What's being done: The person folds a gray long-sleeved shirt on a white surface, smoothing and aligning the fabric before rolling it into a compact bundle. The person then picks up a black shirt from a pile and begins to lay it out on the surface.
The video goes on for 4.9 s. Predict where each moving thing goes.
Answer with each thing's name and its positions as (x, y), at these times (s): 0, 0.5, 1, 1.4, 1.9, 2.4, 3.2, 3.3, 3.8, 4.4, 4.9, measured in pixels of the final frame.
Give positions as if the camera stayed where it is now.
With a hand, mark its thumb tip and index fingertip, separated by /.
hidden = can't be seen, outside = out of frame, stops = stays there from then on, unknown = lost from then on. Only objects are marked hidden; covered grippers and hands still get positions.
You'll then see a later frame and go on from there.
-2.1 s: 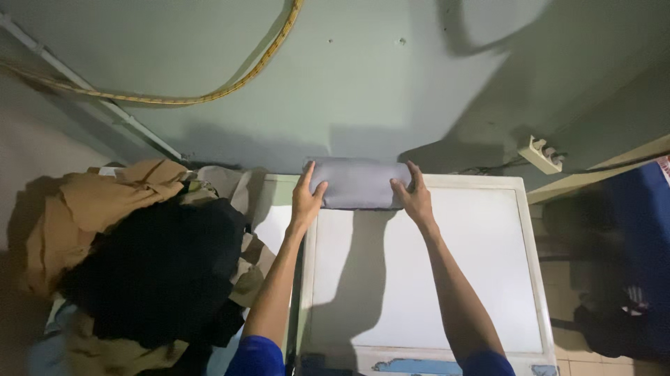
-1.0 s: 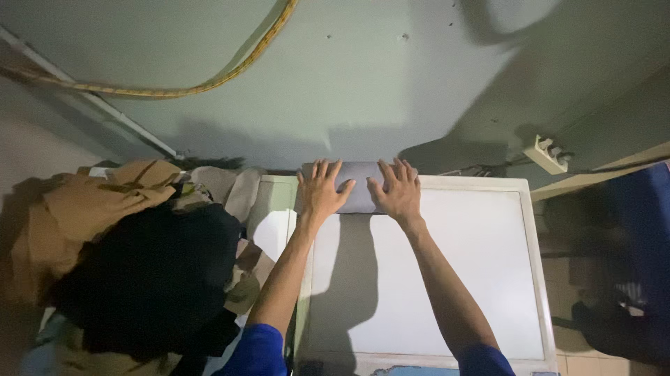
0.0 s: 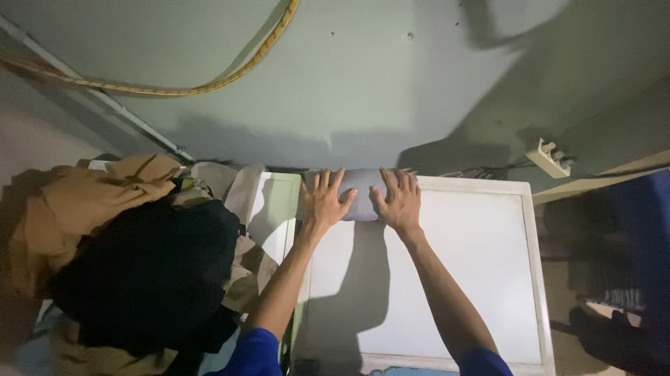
rolled gray shirt: (359, 194) (358, 195) (357, 197) (351, 180) stops
black shirt: (159, 282) (159, 282) (159, 282) (159, 282) (159, 282) (159, 282) (159, 282) (159, 282) (159, 282) (137, 265) (132, 273)
left hand: (353, 193)/(339, 170) (354, 191)/(341, 166) (356, 197)/(356, 179) (342, 236)/(347, 227) (334, 294)/(338, 281) (336, 347)/(335, 331) (275, 374)/(272, 360) (255, 371)/(253, 358) (155, 326)/(139, 316) (133, 296)/(125, 297) (123, 302)/(111, 299)
right hand: (371, 190)/(383, 170) (373, 189)/(382, 169) (377, 189)/(380, 176) (392, 224)/(390, 213) (405, 283)/(401, 270) (407, 319)/(400, 305) (354, 317)/(350, 307) (337, 314)/(333, 306) (250, 276)/(252, 273) (171, 257)/(172, 244) (188, 247)/(186, 236)

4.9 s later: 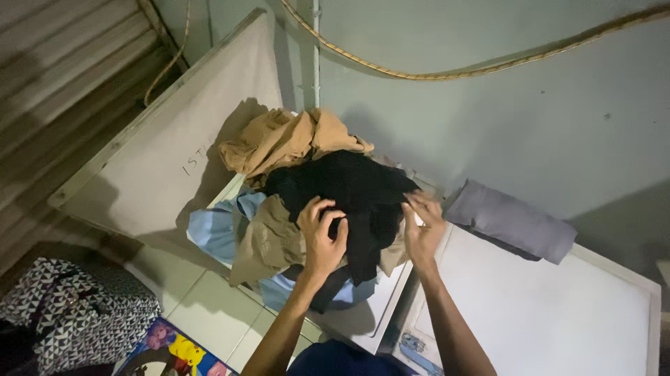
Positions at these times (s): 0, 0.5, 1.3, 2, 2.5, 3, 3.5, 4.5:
black shirt: (361, 204) (374, 219) (429, 277) (517, 331) (574, 366) (554, 362) (535, 351) (559, 362)
left hand: (346, 220)/(340, 214) (360, 222)/(352, 207) (453, 308)/(439, 249) outside/(559, 324) (550, 342)/(536, 335) (529, 314)/(530, 311) outside/(582, 343) (555, 351)/(561, 328)
right hand: (405, 206)/(407, 197) (428, 228)/(423, 223) (458, 282)/(461, 269) (587, 344)/(566, 324) outside outside (560, 372)/(580, 352) outside/(599, 363)

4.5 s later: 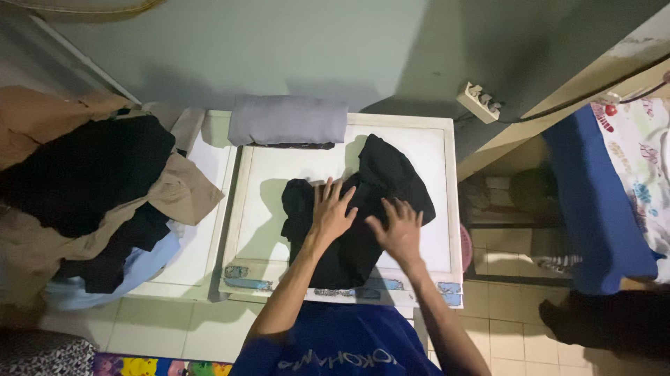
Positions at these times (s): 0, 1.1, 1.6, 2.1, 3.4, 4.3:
black shirt: (358, 214) (359, 220) (357, 215) (358, 215) (337, 216) (331, 212)
left hand: (353, 207)/(350, 186) (286, 202)/(278, 197) (340, 231)/(328, 217) (333, 231)/(320, 207) (359, 231)/(346, 209) (346, 230)/(330, 197)
right hand: (370, 222)/(385, 199) (420, 219)/(428, 191) (358, 259)/(378, 233) (375, 262)/(391, 227) (409, 227)/(412, 215) (411, 228)/(415, 218)

